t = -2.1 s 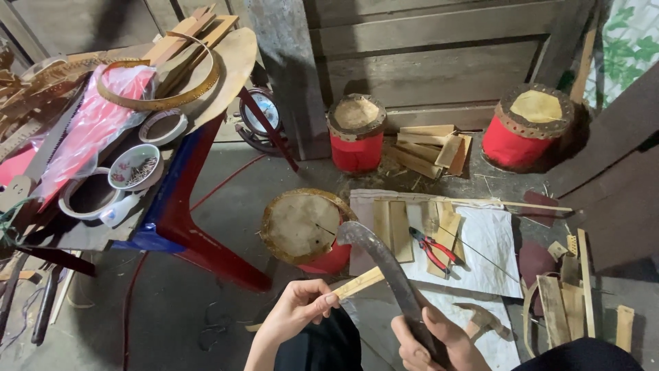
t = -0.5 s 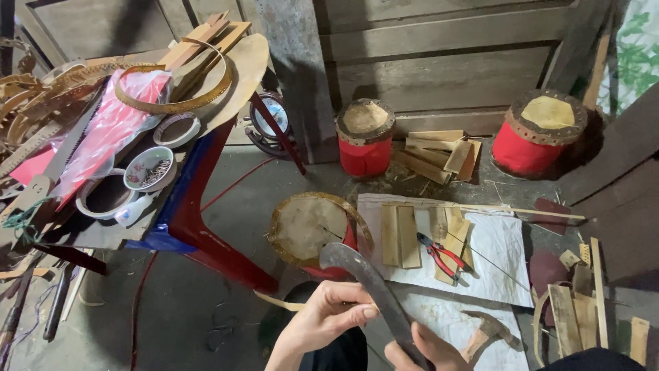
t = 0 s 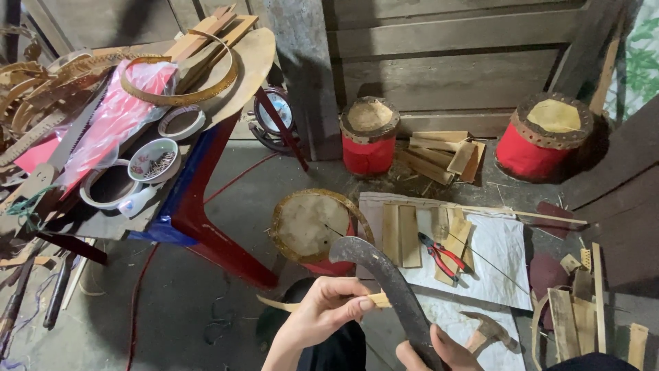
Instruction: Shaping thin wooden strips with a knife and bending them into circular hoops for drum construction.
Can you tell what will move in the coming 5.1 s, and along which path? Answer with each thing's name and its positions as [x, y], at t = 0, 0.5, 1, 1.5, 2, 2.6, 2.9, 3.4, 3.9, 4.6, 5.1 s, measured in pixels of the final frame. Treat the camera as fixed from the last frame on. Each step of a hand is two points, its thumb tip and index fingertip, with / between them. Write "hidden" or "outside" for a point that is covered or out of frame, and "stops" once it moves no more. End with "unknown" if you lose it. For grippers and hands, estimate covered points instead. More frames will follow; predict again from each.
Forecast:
curved dark-bladed knife: [398, 292] [398, 293] [398, 293] [404, 288] [411, 284] [416, 281] [408, 286] [406, 285] [407, 283] [410, 282] [405, 287]
thin bamboo strip: [307, 306] [308, 304] [310, 303] [312, 314] [315, 329] [315, 325] [316, 319] [319, 340] [316, 348] [389, 304] [328, 333]
left hand: [369, 301]/[375, 306] [370, 302]/[374, 307] [370, 302]/[376, 305] [379, 303]/[381, 309] [388, 303]/[392, 308] [391, 301]/[395, 303] [385, 302]/[391, 307] [387, 305]/[393, 311] [389, 306]/[395, 314] [394, 309]/[400, 315] [385, 305]/[392, 316]
right hand: [440, 326]/[408, 336] [441, 329]/[405, 330] [438, 326]/[398, 323] [443, 320]/[406, 304] [447, 309]/[412, 297] [452, 311]/[415, 300] [445, 320]/[406, 300] [441, 316]/[405, 308] [443, 310]/[439, 357] [445, 312]/[425, 345] [445, 326]/[400, 311]

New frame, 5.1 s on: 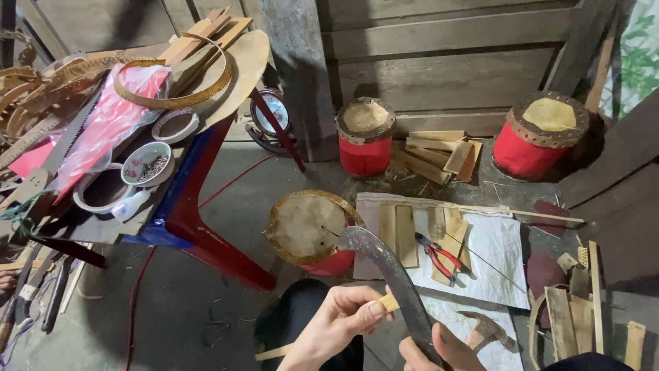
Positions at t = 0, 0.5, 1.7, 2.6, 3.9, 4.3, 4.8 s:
curved dark-bladed knife: [402, 286] [401, 286] [400, 284] hidden [415, 305] [436, 297] [449, 286]
thin bamboo strip: [324, 334] [330, 334] [320, 332] [322, 288] [388, 340] [427, 305] [441, 298]
left hand: [381, 305]/[388, 316] [382, 303]/[387, 314] [382, 301]/[387, 308] [410, 349]/[383, 331] [407, 323]/[396, 343] [418, 308]/[411, 325] [423, 296]/[419, 315]
right hand: [441, 325]/[397, 311] [438, 316]/[399, 305] [433, 322]/[393, 294] unknown

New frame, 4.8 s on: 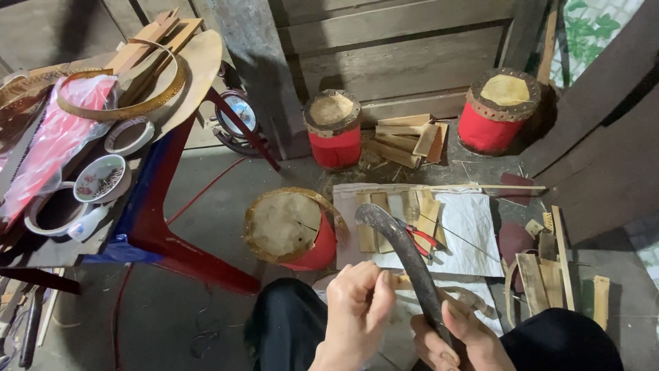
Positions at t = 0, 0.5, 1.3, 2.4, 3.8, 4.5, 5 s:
curved dark-bladed knife: [414, 268] [465, 257] [393, 266] [432, 260] [503, 240] [417, 292] [556, 255]
thin bamboo strip: [402, 280] [380, 273] [346, 279] [339, 242] [269, 281] [205, 270] [308, 288]
left hand: [385, 281]/[382, 299] [357, 272]/[349, 290] [353, 290]/[360, 276] [347, 254]/[365, 257] [216, 221]/[235, 240] [138, 237]/[152, 235] [216, 207]/[232, 204]
right hand: [452, 307]/[418, 301] [492, 292]/[448, 286] [431, 308]/[381, 288] [457, 285]/[458, 334] [524, 269]/[518, 315] [430, 289]/[431, 323] [574, 279]/[533, 250]

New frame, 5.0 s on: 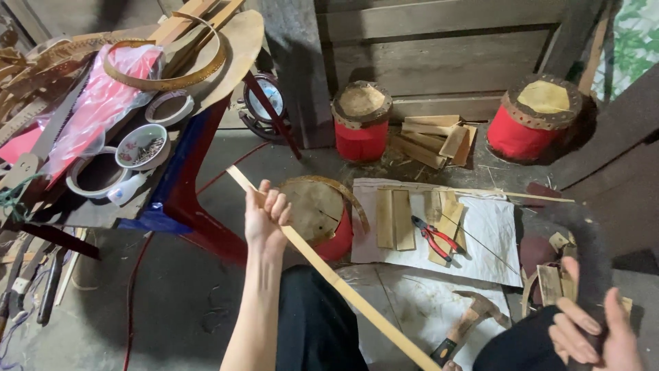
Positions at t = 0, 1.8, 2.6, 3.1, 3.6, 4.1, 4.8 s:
thin bamboo strip: [329, 274] [362, 124] [545, 220] [597, 232] [482, 250] [468, 265] [447, 263]
left hand: [245, 186]/[262, 184] [288, 206]/[298, 196] [368, 254]/[386, 238] [381, 246]/[394, 238] [376, 211]/[374, 192] [368, 210]/[367, 192] [298, 164]/[347, 174]

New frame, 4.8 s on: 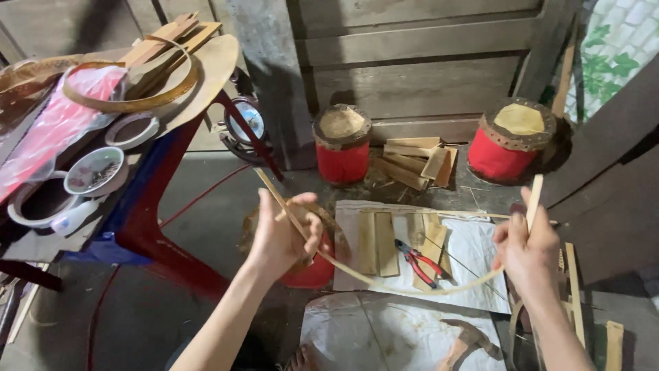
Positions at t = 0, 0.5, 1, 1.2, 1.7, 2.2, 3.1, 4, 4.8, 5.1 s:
thin bamboo strip: [412, 293] [377, 306] [386, 359] [391, 367] [378, 333] [385, 342] [369, 333] [369, 352] [379, 352] [381, 353]
left hand: [261, 190]/[312, 200] [269, 204]/[271, 228] [328, 232]/[321, 264] [349, 250]/[338, 278] [371, 289]/[349, 310] [373, 305]/[351, 319] [367, 294]/[371, 280] [371, 327]/[368, 321] [365, 336]/[387, 300] [370, 334]/[394, 301]
right hand: [514, 220]/[520, 189] [471, 217]/[463, 196] [431, 245]/[425, 208] [418, 261]/[398, 230] [405, 286]/[385, 267] [408, 299]/[391, 288] [394, 300]/[398, 310] [391, 341]/[394, 336] [398, 353]/[410, 342] [398, 359]/[411, 349]

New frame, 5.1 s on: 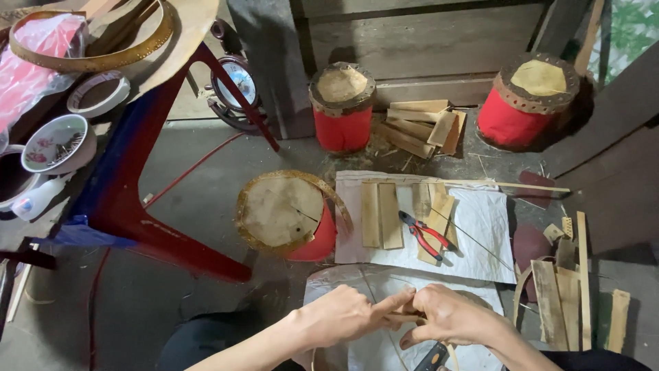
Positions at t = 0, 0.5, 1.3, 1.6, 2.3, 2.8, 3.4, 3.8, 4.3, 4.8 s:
thin bamboo strip: [391, 340] [388, 339] [396, 267] [387, 250] [371, 258] [362, 265] [375, 257] [376, 260] [382, 256] [385, 256]
left hand: [379, 321]/[406, 286] [387, 311]/[379, 301] [361, 226]/[370, 211] [326, 213]/[341, 248] [387, 239]/[393, 246] [381, 237]/[385, 252] [369, 232]/[367, 244] [372, 242]/[360, 254] [379, 236]/[376, 256] [387, 243]/[384, 267]
right hand: [409, 346]/[423, 334] [409, 317]/[419, 323] [432, 240]/[422, 237] [429, 237]/[418, 234] [414, 241]/[410, 225] [393, 265]/[388, 242] [394, 271]/[373, 255] [389, 279]/[370, 267] [395, 274]/[374, 272] [400, 265]/[386, 284]

